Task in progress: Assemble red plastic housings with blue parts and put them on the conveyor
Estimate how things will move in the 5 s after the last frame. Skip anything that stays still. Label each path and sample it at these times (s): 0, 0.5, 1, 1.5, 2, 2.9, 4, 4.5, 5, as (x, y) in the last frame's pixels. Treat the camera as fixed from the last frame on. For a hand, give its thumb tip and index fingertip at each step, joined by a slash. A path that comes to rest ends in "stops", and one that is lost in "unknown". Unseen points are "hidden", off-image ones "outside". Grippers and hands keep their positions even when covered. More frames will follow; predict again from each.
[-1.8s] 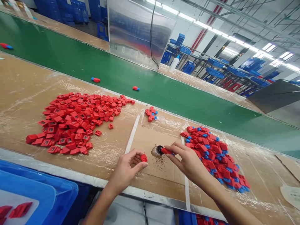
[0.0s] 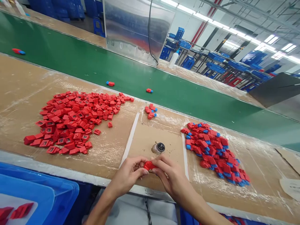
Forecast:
small red plastic cap: (147, 166) (209, 150) hidden hidden hidden hidden hidden hidden hidden
red housing with blue tip: (152, 165) (217, 153) hidden hidden hidden hidden hidden hidden hidden
small red plastic cap: (110, 125) (110, 125) (110, 125) (111, 135) (119, 145) (123, 146) (150, 159) (150, 160) (149, 163)
red housing with blue tip: (149, 91) (149, 91) (149, 91) (157, 96) (165, 113) (168, 146) (166, 147) (157, 159) (154, 163)
left hand: (150, 170)/(155, 166) (125, 132)/(118, 120) (114, 120)/(111, 117) (112, 133)/(112, 133) (122, 146)/(125, 142) (126, 148)/(127, 142) (154, 165)/(153, 158) (154, 167)/(155, 161) (152, 168)/(157, 165)
right hand: (155, 167)/(149, 167) (216, 155)/(211, 149) (202, 120)/(198, 117) (157, 96)/(157, 94) (165, 115)/(164, 114) (173, 149)/(169, 143) (170, 150)/(165, 145) (161, 162)/(156, 157) (159, 166)/(152, 167)

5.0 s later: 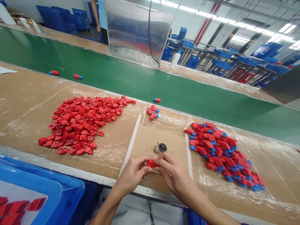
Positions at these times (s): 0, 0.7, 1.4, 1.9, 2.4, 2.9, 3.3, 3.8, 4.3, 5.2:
small red plastic cap: (100, 133) (100, 133) (109, 136) (122, 140) (139, 151) (148, 156) (149, 159) (149, 158) (150, 160) (150, 163)
red housing with blue tip: (157, 100) (157, 100) (167, 104) (171, 117) (168, 124) (174, 144) (170, 148) (168, 148) (168, 148) (157, 160)
right hand: (159, 165)/(152, 167) (225, 152)/(222, 148) (166, 104)/(167, 104) (175, 118)/(169, 120) (170, 125)/(165, 123) (175, 147)/(171, 141) (170, 151)/(166, 148) (169, 150)/(167, 149) (169, 150)/(166, 150) (160, 163)/(156, 158)

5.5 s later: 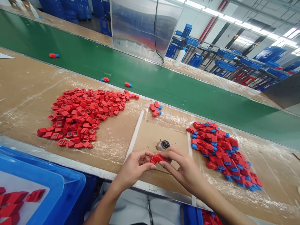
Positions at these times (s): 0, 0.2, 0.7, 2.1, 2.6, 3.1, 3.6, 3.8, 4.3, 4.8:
small red plastic cap: hidden hidden hidden hidden (128, 127) (135, 134) (133, 141) (135, 143) (149, 144) (151, 146)
red housing with blue tip: (128, 84) (128, 84) (128, 84) (142, 91) (166, 103) (193, 142) (179, 144) (176, 144) (171, 145) (176, 142)
left hand: (157, 166)/(157, 160) (155, 165)/(156, 163) (156, 165)/(157, 163) (115, 118)/(117, 120) (126, 123)/(125, 126) (135, 133)/(132, 132) (133, 144)/(137, 142) (136, 146)/(140, 141) (151, 146)/(151, 143) (151, 146)/(152, 145)
right hand: (161, 162)/(158, 158) (160, 163)/(157, 164) (159, 163)/(155, 163) (141, 91)/(141, 89) (166, 107)/(162, 102) (187, 145)/(180, 139) (175, 146)/(171, 142) (173, 147)/(170, 144) (171, 147)/(170, 148) (174, 145)/(172, 144)

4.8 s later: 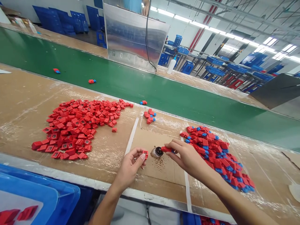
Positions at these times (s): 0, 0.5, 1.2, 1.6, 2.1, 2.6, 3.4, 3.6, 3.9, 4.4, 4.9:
small red plastic cap: (145, 154) (143, 153) (149, 159) (150, 163) (151, 165) (149, 167) (169, 161) hidden hidden hidden hidden
red housing with blue tip: (167, 149) (169, 145) (165, 149) (158, 158) (158, 163) (155, 167) (175, 160) hidden hidden hidden hidden
small red plastic cap: hidden hidden hidden hidden hidden hidden hidden hidden hidden (107, 129) (122, 139)
red housing with blue tip: (143, 103) (143, 103) (143, 103) (143, 103) (143, 103) (143, 103) (143, 103) (143, 103) (143, 103) (182, 105) (177, 114)
left hand: (146, 154)/(147, 153) (145, 155)/(145, 152) (151, 162)/(152, 158) (153, 168)/(155, 162) (153, 169)/(157, 163) (151, 171)/(156, 167) (148, 161)/(146, 147) (120, 126)/(115, 117) unknown
right hand: (168, 152)/(165, 151) (169, 144)/(165, 143) (167, 151)/(164, 146) (161, 162)/(155, 156) (158, 166)/(153, 160) (156, 169)/(151, 168) (178, 163)/(173, 156) (225, 150)/(221, 146) (231, 147)/(224, 145) (176, 109)/(178, 108) (176, 120)/(174, 118)

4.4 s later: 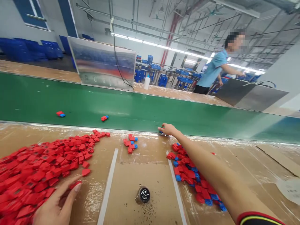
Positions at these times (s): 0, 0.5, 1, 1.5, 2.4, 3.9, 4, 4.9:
small red plastic cap: (75, 184) (93, 201) (118, 221) (123, 220) outside (166, 200) hidden hidden
red housing with blue tip: (162, 130) (165, 136) (162, 178) (161, 182) (155, 193) (163, 182) hidden hidden
red housing with blue tip: (105, 118) (105, 118) (105, 118) (105, 118) (105, 118) (105, 118) (105, 118) (145, 124)
left hand: (81, 186)/(79, 179) (100, 203)/(95, 196) (124, 221)/(129, 202) outside/(125, 209) outside (118, 221)/(115, 190) (97, 187)/(92, 173) (86, 180)/(89, 173)
right hand: (160, 129)/(161, 127) (162, 144)/(159, 141) (161, 201)/(154, 192) (155, 206)/(154, 207) outside/(144, 218) (177, 202)/(170, 193) (200, 176)/(194, 170) (144, 126)/(145, 123)

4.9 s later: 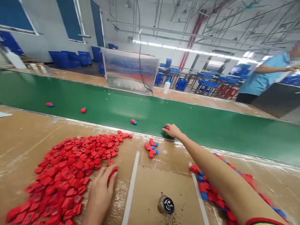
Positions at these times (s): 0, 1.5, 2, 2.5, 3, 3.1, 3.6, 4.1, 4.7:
small red plastic cap: (114, 171) outside outside outside outside outside outside outside outside
red housing with blue tip: (167, 128) (182, 174) (174, 182) (173, 184) (173, 184) (173, 184) (181, 180) (172, 205) (173, 211)
left hand: (115, 173)/(117, 167) outside/(165, 223) outside outside outside outside outside outside outside
right hand: (165, 130)/(165, 127) (190, 197)/(189, 196) (181, 210)/(177, 203) (176, 210)/(175, 206) (174, 211)/(179, 210) (175, 212)/(178, 211) (183, 208)/(183, 204) outside outside

